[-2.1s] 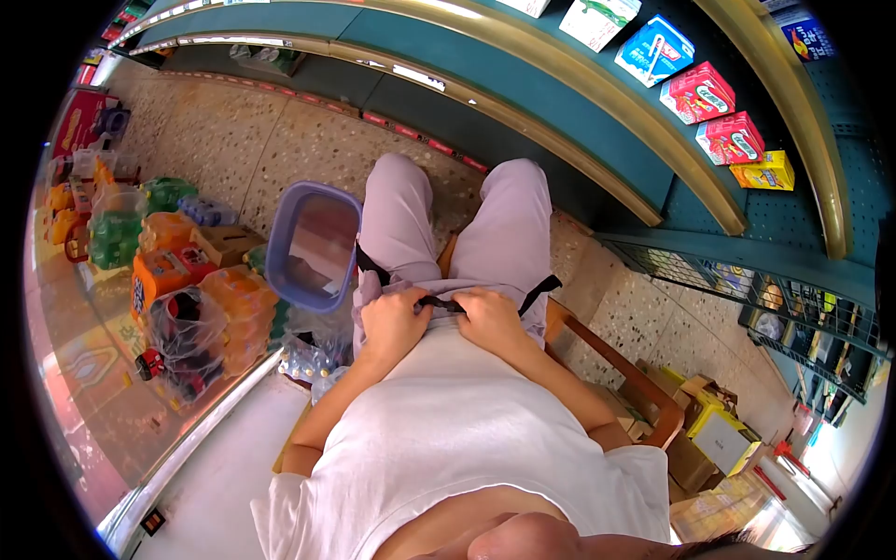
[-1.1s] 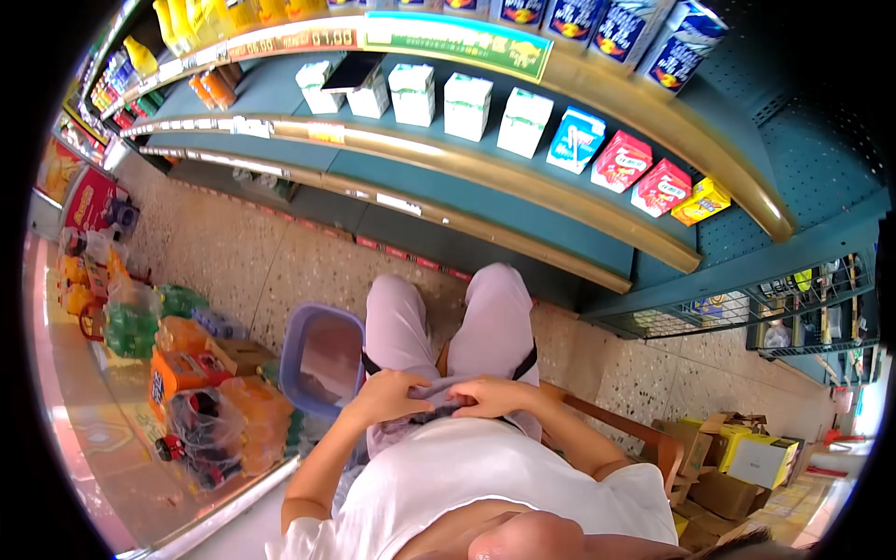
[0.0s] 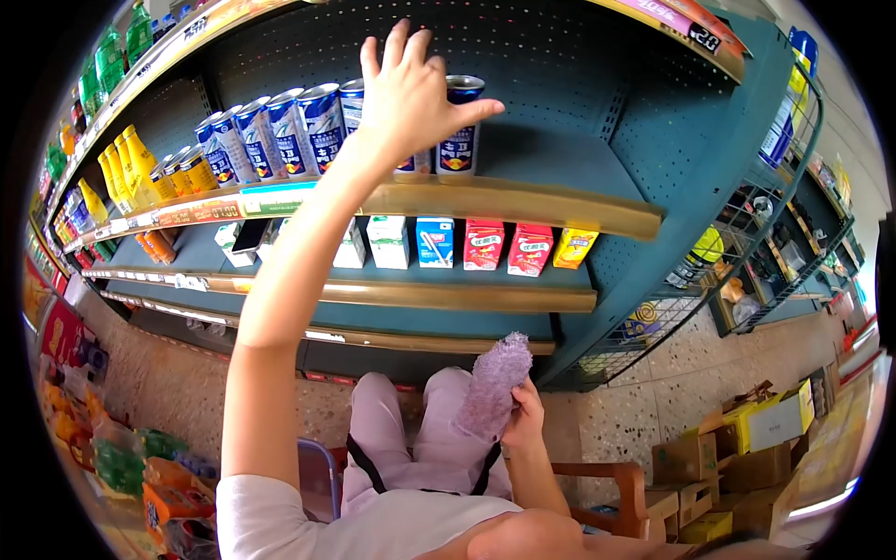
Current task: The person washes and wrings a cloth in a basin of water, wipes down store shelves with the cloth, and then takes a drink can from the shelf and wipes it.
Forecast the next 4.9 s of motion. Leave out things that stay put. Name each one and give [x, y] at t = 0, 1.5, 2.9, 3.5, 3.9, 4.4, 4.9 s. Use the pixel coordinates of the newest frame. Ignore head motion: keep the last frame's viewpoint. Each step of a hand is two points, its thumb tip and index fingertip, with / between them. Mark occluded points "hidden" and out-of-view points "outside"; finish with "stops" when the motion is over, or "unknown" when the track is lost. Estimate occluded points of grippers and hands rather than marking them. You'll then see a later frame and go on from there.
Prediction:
purple cleaning cloth: [496, 384] [387, 378] [390, 421] [441, 407] [461, 411] [473, 422] [468, 424]
blue and silver Red Bull can: [459, 129] [366, 383] [355, 381] [418, 376] [437, 379] [452, 388] [443, 388]
black smartphone: [251, 235] [251, 235] [251, 235] [253, 232] [272, 233] [377, 231] [380, 232]
left hand: [492, 108]/[432, 66] [384, 395]/[355, 360] [306, 374]/[324, 352] [232, 243]/[242, 240] [254, 246]/[257, 235] [350, 240]/[357, 229] [349, 244]/[356, 232]
right hand: [514, 390]/[500, 356] [406, 388]/[388, 363] [393, 393]/[396, 367] [446, 381]/[447, 359] [469, 382]/[467, 364] [485, 395]/[482, 376] [477, 396]/[477, 374]

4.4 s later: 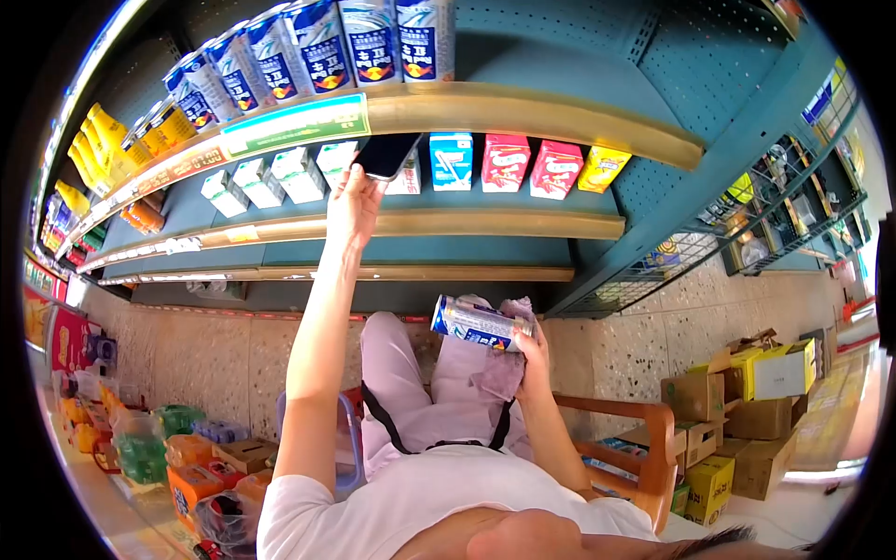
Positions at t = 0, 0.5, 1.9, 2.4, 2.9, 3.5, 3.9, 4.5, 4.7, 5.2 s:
purple cleaning cloth: [504, 361] [499, 364] [423, 315] [435, 354] [459, 327] [398, 356] [398, 319] [395, 359] [398, 373] [405, 377]
blue and silver Red Bull can: [477, 323] [468, 325] [395, 341] [402, 347] [391, 346] [380, 341] [389, 354] [372, 339] stops
left hand: [354, 168]/[361, 155] [354, 172]/[360, 158] [400, 359]/[386, 320] [399, 362]/[401, 331] [406, 363]/[380, 315] [359, 341]/[379, 315] [375, 352]/[383, 322] [352, 337]/[370, 311] [346, 332]/[369, 311] [339, 333]/[379, 317]
right hand: [517, 332]/[511, 309] [509, 334]/[505, 307] [432, 350]/[415, 329] [435, 362]/[438, 351] [458, 311]/[458, 294] [401, 382]/[383, 364] [397, 345]/[377, 325] [401, 380]/[380, 365] [405, 393]/[383, 380] [409, 395]/[392, 385]

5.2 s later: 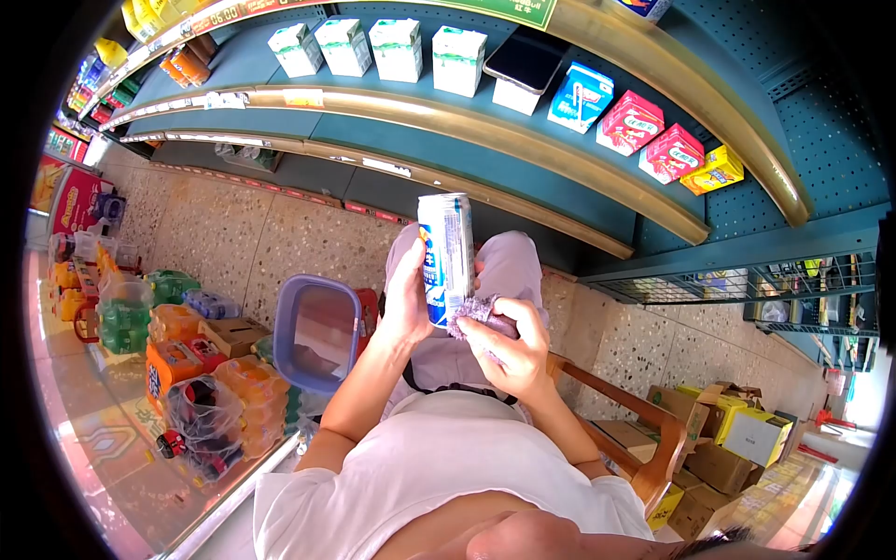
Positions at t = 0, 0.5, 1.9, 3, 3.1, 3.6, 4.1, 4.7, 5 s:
purple cleaning cloth: [477, 315] [506, 262] [589, 402] [661, 451] [652, 451] [580, 464] [567, 426] [561, 265] [552, 200]
blue and silver Red Bull can: [447, 259] [466, 287] [587, 346] [606, 444] [602, 445] [574, 426] [562, 367] [522, 271] [508, 241]
left hand: [410, 240]/[462, 235] [440, 267]/[471, 255] [584, 329]/[596, 321] [611, 444]/[623, 412] [603, 445]/[618, 413] [554, 419]/[596, 395] [541, 340]/[586, 340] [511, 254]/[527, 236] [500, 218]/[515, 208]
right hand: [472, 335]/[463, 321] [491, 285]/[490, 263] [569, 412]/[580, 405] [639, 453]/[663, 453] [628, 454]/[651, 454] [561, 467]/[574, 474] [550, 437]/[560, 435] [540, 286]/[551, 259] [536, 221]/[543, 195]

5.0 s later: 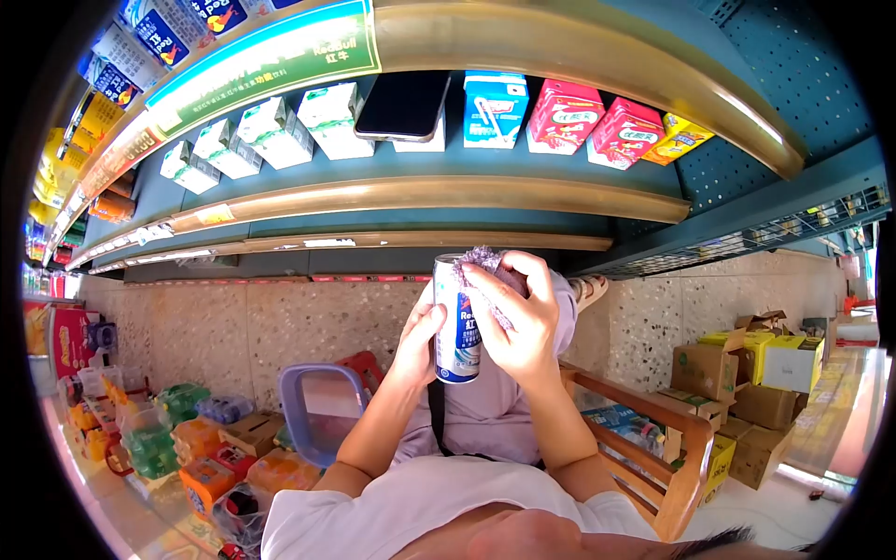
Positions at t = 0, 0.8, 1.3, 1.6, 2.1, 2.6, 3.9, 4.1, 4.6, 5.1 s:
purple cleaning cloth: [487, 266] [561, 376] [565, 389] [514, 364] [476, 295] [485, 345] [511, 332] [514, 316] [501, 345] [495, 369]
blue and silver Red Bull can: [456, 319] [536, 322] [532, 335] [476, 338] [449, 338] [448, 330] [471, 347] [475, 349] [462, 337] [449, 324]
left hand: [435, 305]/[457, 270] [508, 306]/[541, 288] [497, 316]/[543, 299] [435, 323]/[483, 299] [414, 318]/[447, 293] [411, 311]/[455, 291] [424, 323]/[467, 305] [432, 326]/[472, 307] [424, 311]/[468, 283] [402, 298]/[455, 274]
right hand: [477, 296]/[473, 268] [549, 395]/[555, 382] [552, 407]/[556, 397] [502, 385]/[499, 372] [467, 320]/[462, 295] [472, 365]/[466, 350] [495, 361]/[495, 337] [502, 343]/[502, 319] [487, 364]/[486, 346] [486, 389]/[482, 374]

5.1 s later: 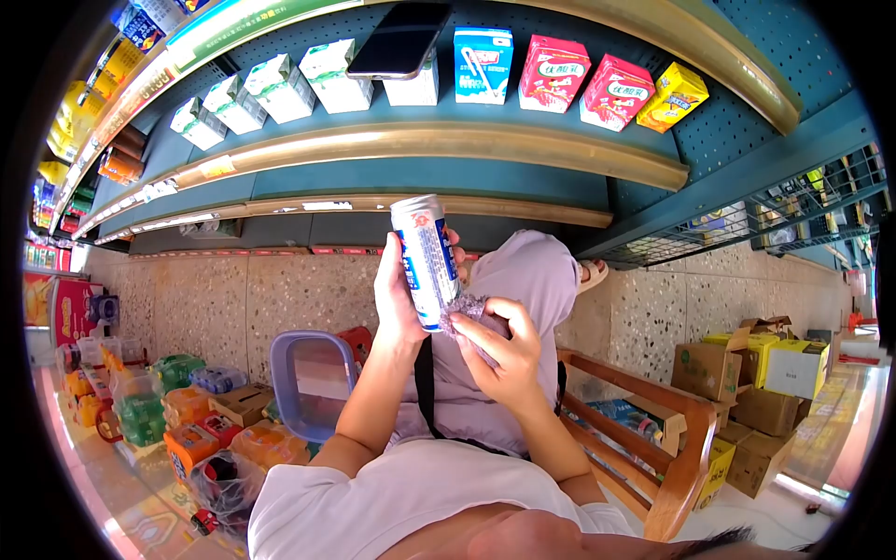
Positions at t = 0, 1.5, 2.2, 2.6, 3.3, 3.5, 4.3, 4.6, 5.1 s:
purple cleaning cloth: [472, 312] [450, 331] [498, 265] [494, 261] [491, 260] [491, 259] [498, 244] [495, 247] [496, 251]
blue and silver Red Bull can: [427, 263] [392, 232] [441, 191] [460, 174] stops
left hand: [380, 232]/[437, 213] [378, 259]/[366, 202] [451, 211]/[433, 179] [464, 170]/[458, 154] [469, 176]/[463, 158] [462, 187]/[445, 148] unknown
right hand: [462, 336]/[456, 314] [454, 277]/[437, 270] [519, 237]/[499, 227] [515, 231]/[495, 224] [509, 234]/[491, 223] [510, 231]/[494, 219] [524, 216]/[505, 206] [520, 218]/[502, 213] [522, 221]/[503, 214]

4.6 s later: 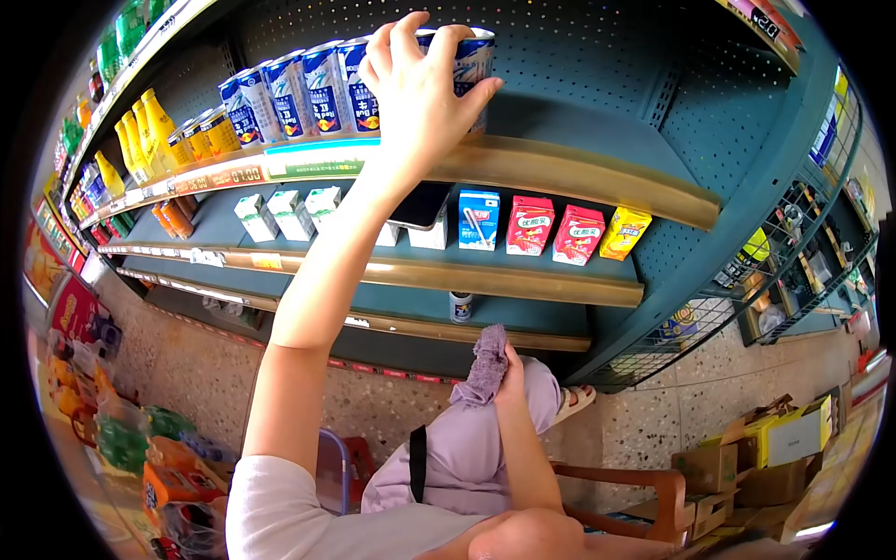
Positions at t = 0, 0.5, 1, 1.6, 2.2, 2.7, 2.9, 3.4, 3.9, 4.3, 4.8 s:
purple cleaning cloth: [484, 364] [485, 368] [483, 367] [476, 375] [477, 343] [438, 378] [445, 366] [469, 329] [478, 342] [480, 347] [537, 357]
blue and silver Red Bull can: [469, 73] [476, 79] [438, 211] [452, 345] [448, 357] [439, 352] [438, 359] [444, 371] [439, 376] [435, 399] [440, 381]
left hand: [488, 81]/[472, 34] [495, 111]/[474, 28] [452, 241]/[390, 174] [454, 364]/[410, 327] [433, 367]/[451, 357] [412, 365]/[435, 361] [410, 366]/[437, 365] [429, 377]/[447, 365] [435, 405]/[433, 362] [425, 424]/[430, 379] [431, 393]/[422, 363]
right hand: [506, 341]/[491, 337] [507, 344]/[492, 338] [507, 342]/[488, 336] [513, 336]/[488, 322] [482, 325]/[485, 306] [436, 397]/[425, 380] [440, 384]/[433, 365] [466, 345]/[462, 324] [477, 353]/[471, 334] [473, 376]/[453, 359] [481, 372]/[487, 364]

